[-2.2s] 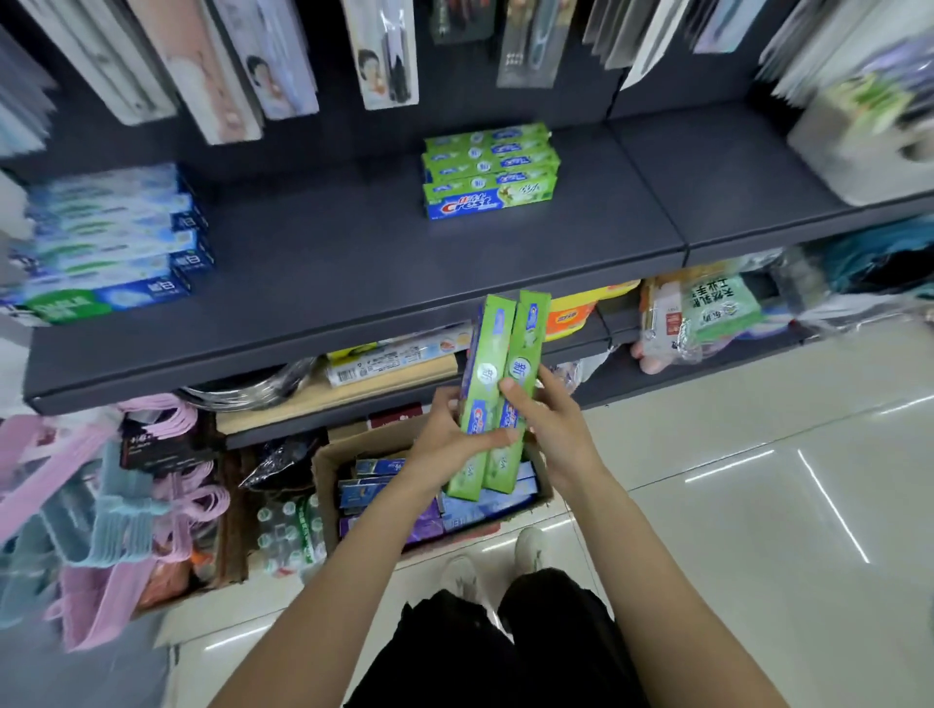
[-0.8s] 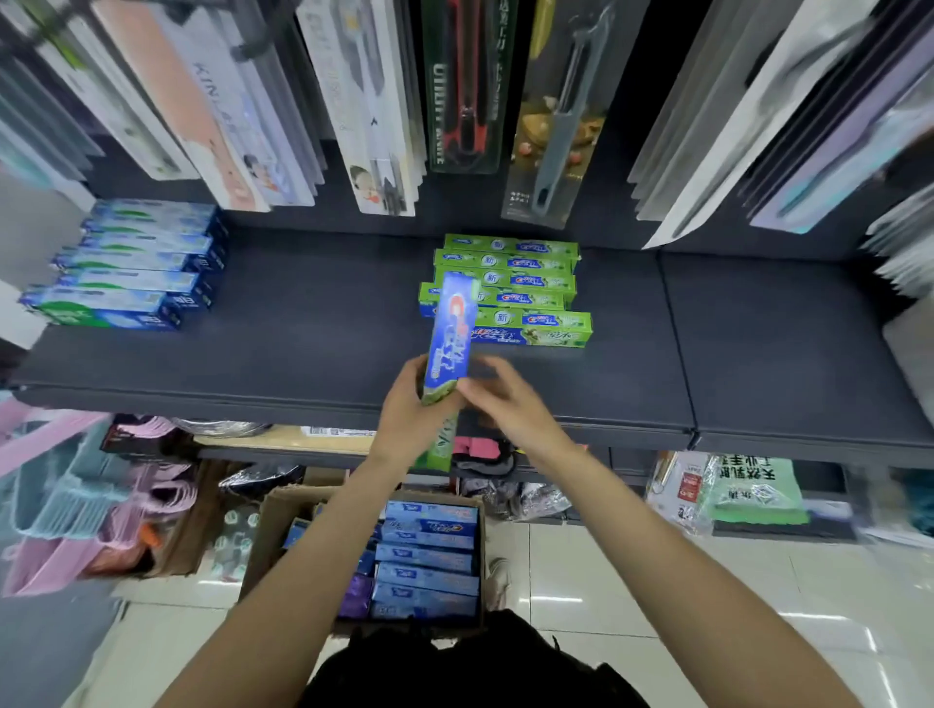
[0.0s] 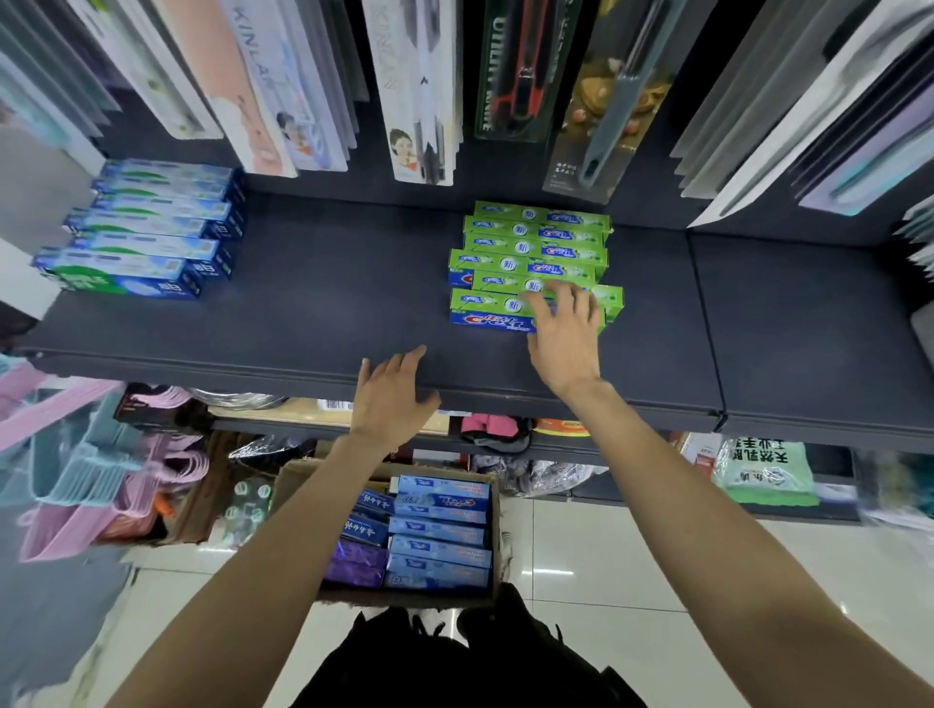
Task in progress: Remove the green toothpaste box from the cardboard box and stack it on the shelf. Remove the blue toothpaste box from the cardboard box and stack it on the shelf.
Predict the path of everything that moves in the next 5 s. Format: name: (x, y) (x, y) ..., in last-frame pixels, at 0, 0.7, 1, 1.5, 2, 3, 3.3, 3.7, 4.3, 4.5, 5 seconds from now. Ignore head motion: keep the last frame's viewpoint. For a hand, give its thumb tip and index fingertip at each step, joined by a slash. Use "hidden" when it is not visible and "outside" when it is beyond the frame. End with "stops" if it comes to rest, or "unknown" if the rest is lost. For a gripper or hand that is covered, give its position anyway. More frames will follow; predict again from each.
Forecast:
light blue Crest toothpaste box: (438, 571) (438, 571) (438, 571) (433, 547) (428, 537) (341, 593) (343, 576) (468, 494) (589, 275) (554, 224) (557, 205)
light blue Crest toothpaste box: (439, 550) (439, 550) (439, 550) (416, 523) (399, 539) (303, 555) (306, 530) (404, 483) (430, 397) (446, 394) (480, 372)
left hand: (434, 386)/(420, 340) (346, 562)/(347, 537) (391, 553)/(391, 522) (387, 510)/(387, 505) (408, 527)/(404, 497) (333, 557)/(349, 506) (346, 523)/(344, 478) (445, 518)/(432, 441) (467, 385)/(442, 353) (476, 372)/(439, 355) (486, 344)/(499, 357)
right hand: (543, 343)/(531, 305) (448, 558)/(447, 533) (432, 576)/(437, 527) (423, 544)/(434, 520) (422, 539)/(419, 531) (360, 565)/(375, 555) (355, 556)/(387, 511) (493, 463)/(539, 413) (633, 304)/(657, 285) (596, 249)/(615, 232) (560, 366)/(560, 339)

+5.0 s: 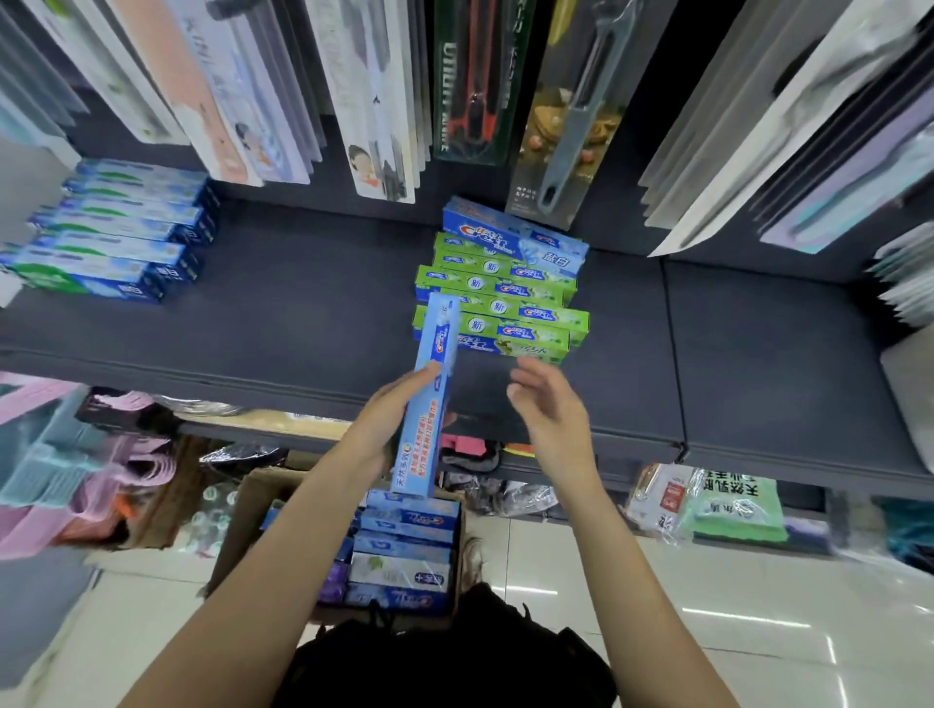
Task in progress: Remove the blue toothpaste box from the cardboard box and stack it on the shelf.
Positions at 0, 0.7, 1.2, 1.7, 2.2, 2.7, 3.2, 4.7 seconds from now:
light blue Crest toothpaste box: (428, 394) (481, 405) (523, 253) (521, 244) stops
light blue Crest toothpaste box: (403, 531) (403, 531) (403, 531) (403, 531) (403, 531) (403, 531) (391, 548) (294, 605)
light blue Crest toothpaste box: (409, 518) (409, 518) (409, 518) (409, 518) (409, 518) (409, 518) (397, 526) (271, 555)
left hand: (437, 365)/(451, 379) (479, 427)/(480, 393) (451, 361)/(451, 312) (383, 418)/(392, 403) (328, 560)/(334, 530) (381, 540)/(367, 504) (370, 511)/(359, 518) (277, 596)/(306, 569)
right hand: (512, 391)/(514, 364) (522, 412)/(526, 364) (570, 276)/(582, 253) (522, 414)/(514, 395) (416, 566)/(417, 538) (421, 555)/(436, 517) (413, 539)/(438, 522) (324, 519)/(384, 485)

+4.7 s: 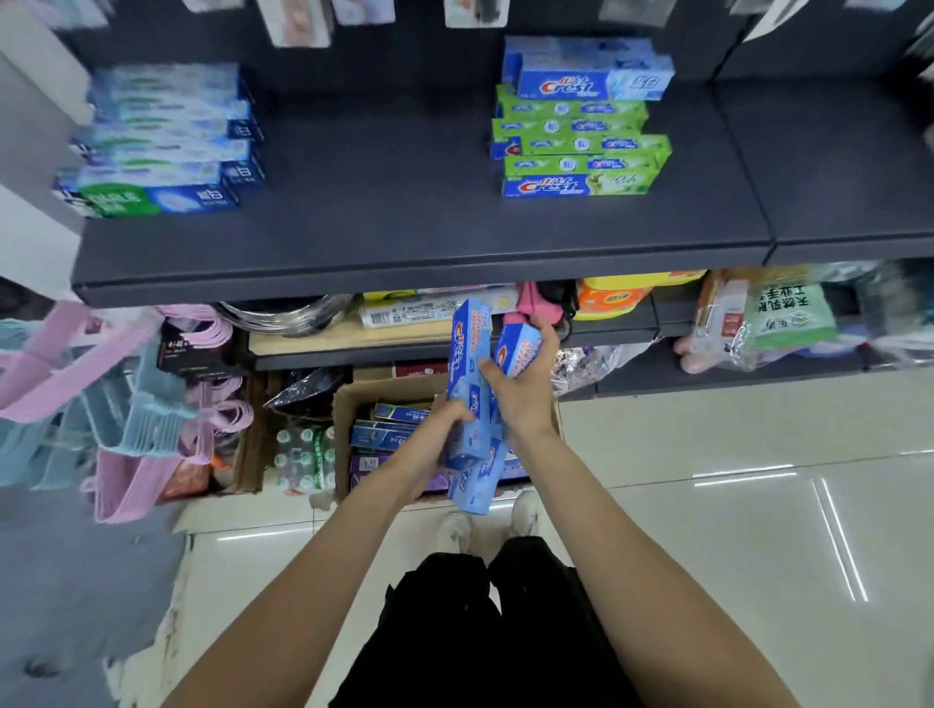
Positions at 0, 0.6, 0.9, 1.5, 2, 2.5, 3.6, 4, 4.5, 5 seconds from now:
light blue Crest toothpaste box: (493, 423) (565, 308) (653, 236) (589, 97) stops
light blue Crest toothpaste box: (468, 380) (539, 254) (599, 198) (547, 204) (581, 160) (582, 117) hidden hidden hidden hidden
light blue Crest toothpaste box: (490, 394) (490, 394) (490, 394) (490, 394) (490, 394) (490, 394) (490, 394) (493, 405) (475, 431) (503, 411)
left hand: (480, 416)/(485, 401) (581, 310)/(573, 308) (642, 263)/(612, 227) (591, 224)/(565, 226) (620, 225)/(569, 192) (549, 247)/(508, 219) (411, 445)/(405, 420) (415, 453)/(411, 425) (393, 441)/(408, 418) (397, 410)/(407, 418)
right hand: (484, 360)/(528, 321) (607, 286)/(602, 264) (630, 286)/(634, 209) (626, 107)/(617, 67) (607, 196)/(595, 185) (632, 120)/(611, 82) (492, 416)/(483, 391) (495, 408)/(488, 394) (469, 420)/(464, 406) (487, 400)/(484, 405)

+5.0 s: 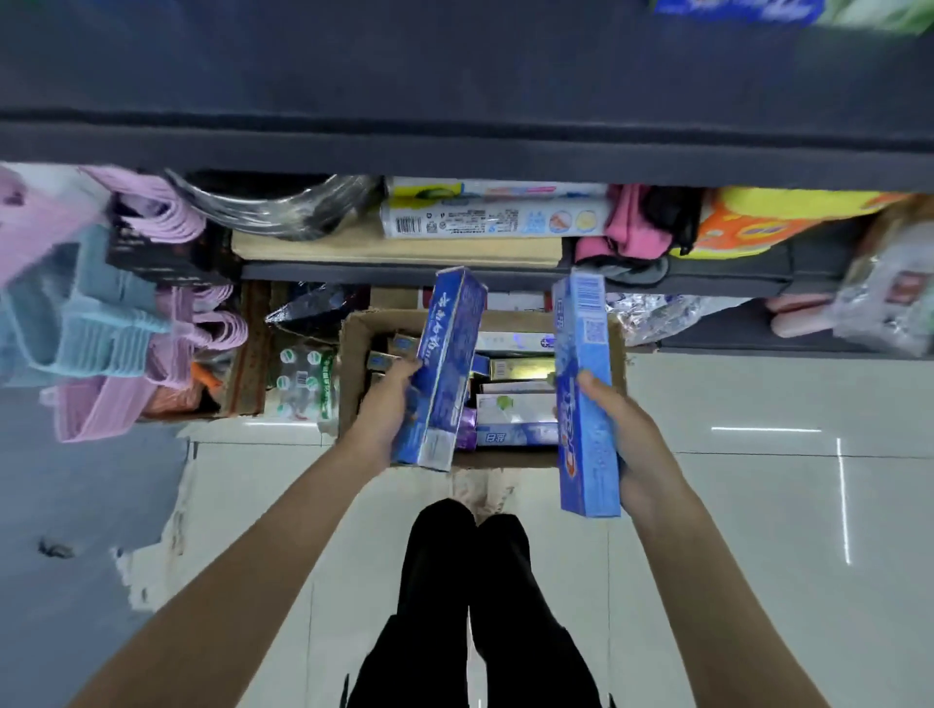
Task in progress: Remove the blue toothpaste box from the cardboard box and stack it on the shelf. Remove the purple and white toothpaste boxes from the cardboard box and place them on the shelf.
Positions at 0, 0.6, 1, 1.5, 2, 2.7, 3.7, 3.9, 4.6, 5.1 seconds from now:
light blue Crest toothpaste box: (585, 394) (695, 423) outside outside outside stops
dark blue Yunnan Baiyao toothpaste box: (441, 368) (468, 408) (458, 305) (654, 116) (742, 57) outside outside stops
left hand: (422, 364)/(436, 378) (538, 429)/(498, 355) (523, 317)/(483, 257) (684, 72)/(664, 68) (829, 30)/(677, 36) outside (306, 110)/(309, 89) (273, 88)/(284, 57) (410, 388)/(403, 360) (444, 401)/(429, 381)
right hand: (568, 378)/(556, 380) (717, 352)/(683, 347) outside outside outside (906, 21)/(855, 33) outside outside (514, 379)/(503, 362) (512, 436)/(510, 386)

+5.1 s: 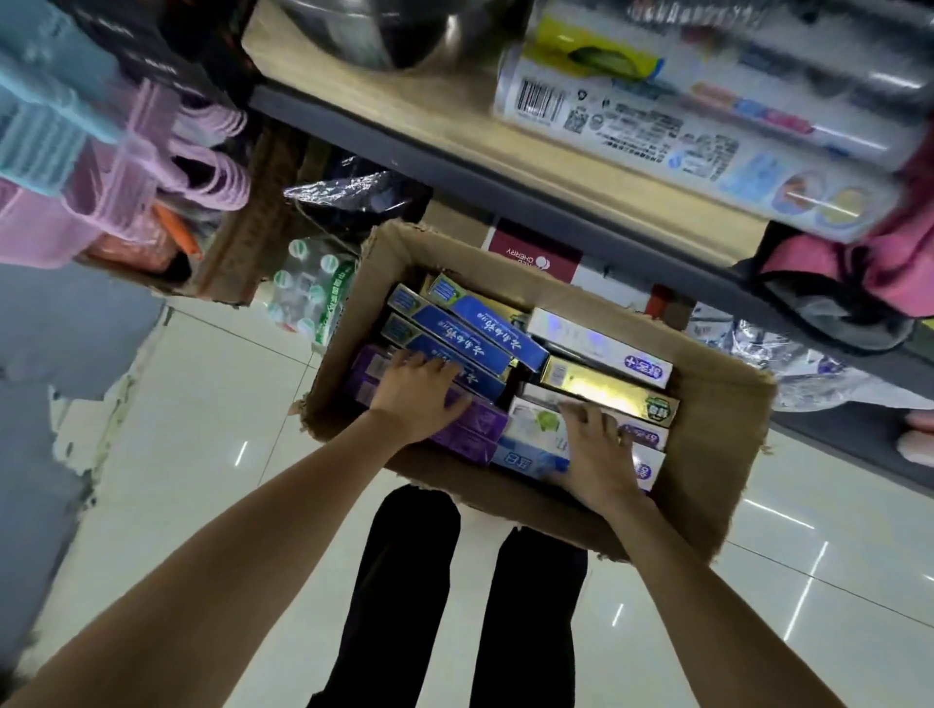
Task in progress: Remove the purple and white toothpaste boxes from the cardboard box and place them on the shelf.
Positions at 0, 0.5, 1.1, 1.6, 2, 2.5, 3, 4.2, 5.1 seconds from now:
dark blue and green Yunnan Baiyao toothpaste box: (489, 323) (489, 323) (460, 318) (498, 381) hidden hidden hidden hidden hidden
dark blue and green Yunnan Baiyao toothpaste box: (451, 333) (451, 333) (443, 339) (446, 356) hidden hidden hidden outside hidden
left hand: (472, 391)/(461, 355) (429, 357)/(425, 326) (429, 338)/(432, 282) (478, 337)/(465, 317) (564, 359)/(512, 228) unknown
right hand: (541, 467)/(562, 400) (447, 368)/(470, 283) (459, 360)/(470, 286) (476, 385)/(513, 319) (695, 393)/(676, 289) unknown

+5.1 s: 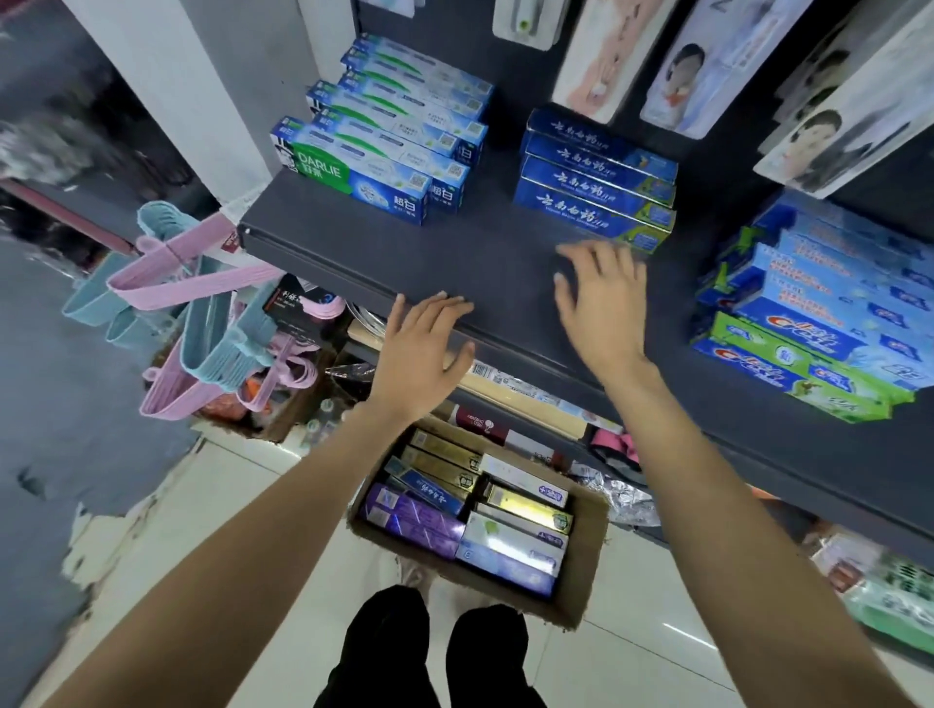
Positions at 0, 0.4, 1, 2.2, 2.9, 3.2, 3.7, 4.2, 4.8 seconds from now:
purple and white toothpaste box: (410, 530) (410, 530) (410, 530) (573, 555) outside outside outside outside outside
purple and white toothpaste box: (417, 509) (417, 509) (417, 509) (503, 470) (760, 466) (810, 479) (781, 471) (772, 488) (846, 477)
left hand: (473, 339)/(469, 308) (370, 490)/(373, 471) (357, 508)/(360, 489) (567, 628)/(563, 578) outside outside outside/(929, 508) outside/(917, 509) outside
right hand: (567, 273)/(568, 250) (475, 506)/(465, 497) (404, 540)/(402, 485) (647, 512)/(673, 459) outside/(933, 531) outside outside outside outside

